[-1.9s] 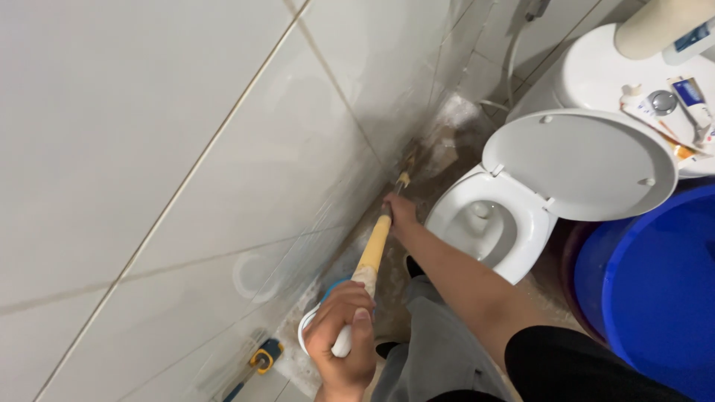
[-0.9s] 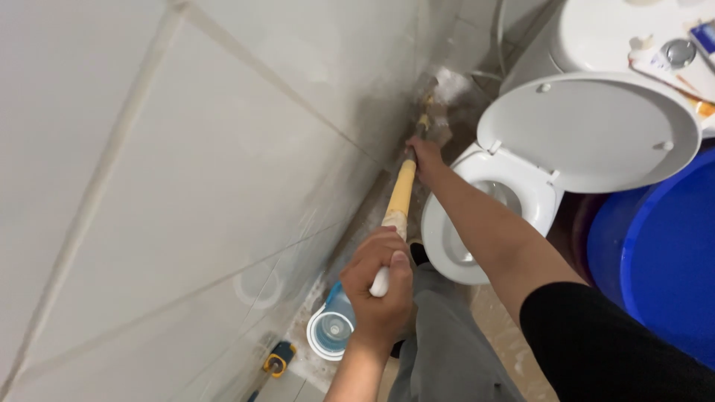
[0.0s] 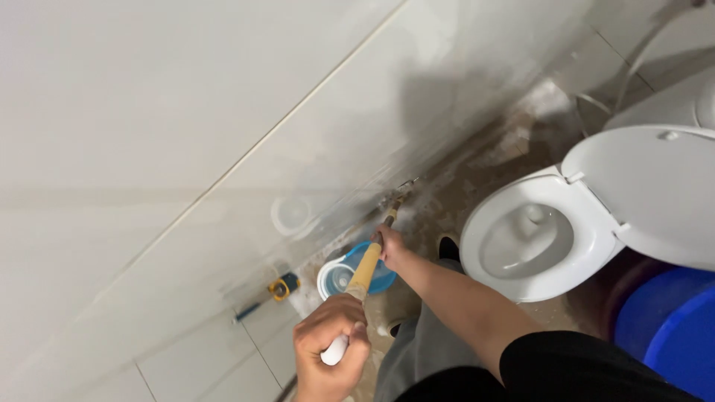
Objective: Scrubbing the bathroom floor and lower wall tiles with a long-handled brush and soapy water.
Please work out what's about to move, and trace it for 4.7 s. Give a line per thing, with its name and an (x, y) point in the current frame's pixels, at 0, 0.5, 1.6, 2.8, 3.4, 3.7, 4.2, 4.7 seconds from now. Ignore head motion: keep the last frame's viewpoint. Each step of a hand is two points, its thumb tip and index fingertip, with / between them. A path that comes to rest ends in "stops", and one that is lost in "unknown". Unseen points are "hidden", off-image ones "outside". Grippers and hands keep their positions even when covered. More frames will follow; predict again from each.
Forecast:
yellow-handled spin mop: (372, 255) (285, 348) outside (293, 401) outside outside outside outside
left hand: (360, 325)/(354, 335) outside outside outside outside outside outside outside
right hand: (376, 225)/(374, 233) (308, 275)/(311, 281) (303, 341)/(308, 339) (310, 342)/(315, 344) (290, 380)/(295, 390) outside outside outside

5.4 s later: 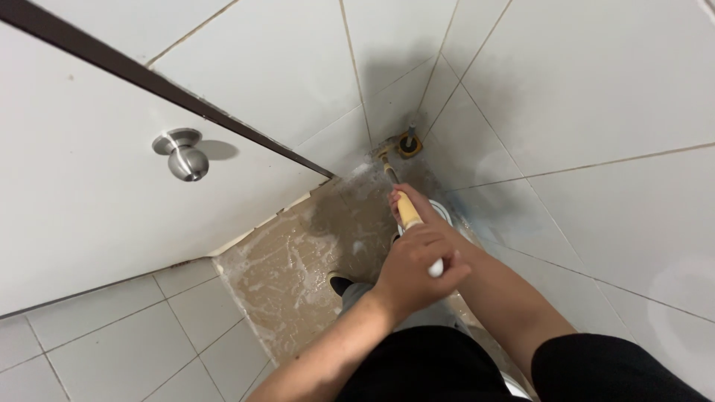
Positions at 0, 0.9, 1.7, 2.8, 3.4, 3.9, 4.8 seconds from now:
yellow-handled spin mop: (406, 205) (412, 181) (409, 204) (285, 279) (289, 271) (277, 281) (302, 248)
left hand: (463, 262)/(449, 264) (464, 205)/(453, 204) (484, 280)/(468, 290) (311, 379)/(292, 377) outside outside outside
right hand: (396, 185)/(399, 192) (403, 167)/(403, 173) (396, 179)/(400, 188) (325, 264)/(308, 255) (322, 242)/(316, 239) (309, 219)/(313, 225) (319, 206)/(322, 216)

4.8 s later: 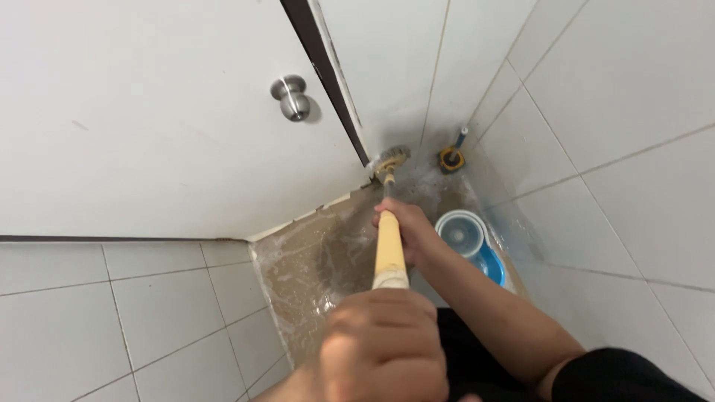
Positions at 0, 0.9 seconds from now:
yellow-handled spin mop: (389, 232) (413, 200)
left hand: (473, 374)/(415, 383) (499, 262)/(471, 278)
right hand: (380, 206)/(381, 216) (391, 188)/(390, 194)

